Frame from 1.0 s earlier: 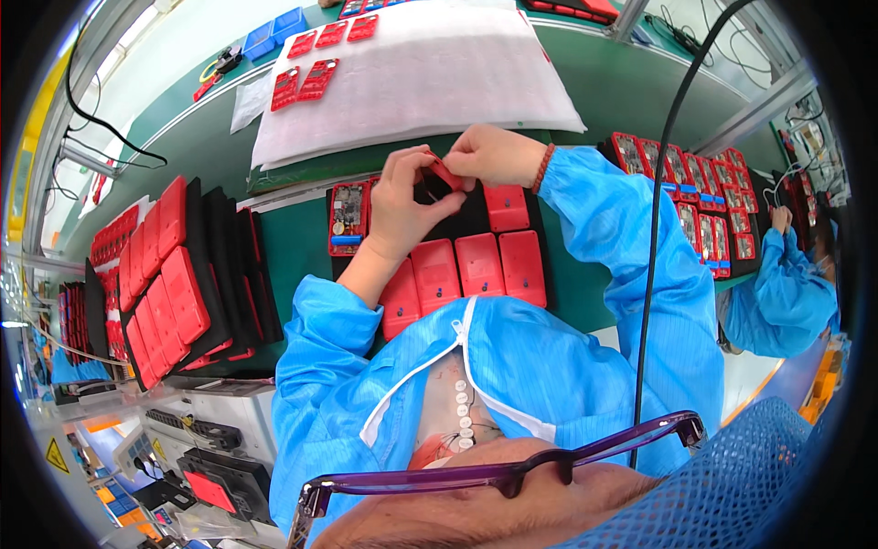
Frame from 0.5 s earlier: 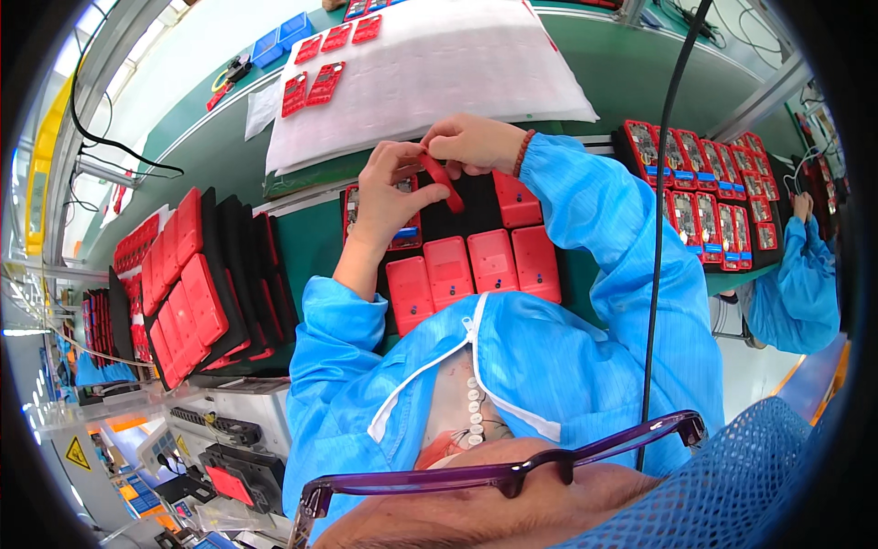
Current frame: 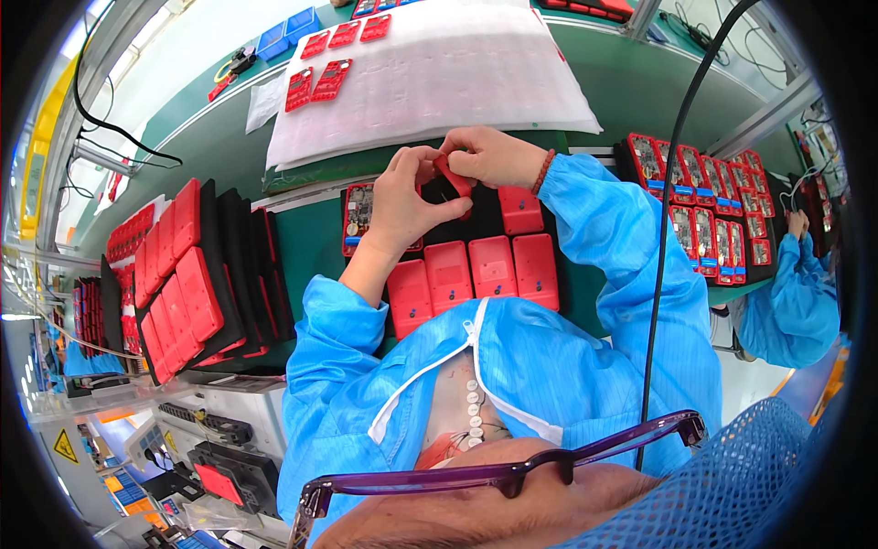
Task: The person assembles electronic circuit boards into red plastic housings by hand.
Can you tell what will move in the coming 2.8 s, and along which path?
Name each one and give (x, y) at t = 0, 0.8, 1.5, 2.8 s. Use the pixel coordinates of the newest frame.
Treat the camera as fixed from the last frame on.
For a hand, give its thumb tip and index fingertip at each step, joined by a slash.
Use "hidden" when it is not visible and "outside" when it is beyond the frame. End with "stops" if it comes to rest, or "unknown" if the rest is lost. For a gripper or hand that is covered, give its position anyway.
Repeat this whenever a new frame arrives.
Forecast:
left hand: (461, 200)/(437, 155) (462, 203)/(444, 161) (467, 201)/(444, 168) (478, 195)/(452, 164)
right hand: (451, 162)/(442, 166) (455, 168)/(445, 161) (476, 170)/(458, 167) (471, 161)/(485, 161)

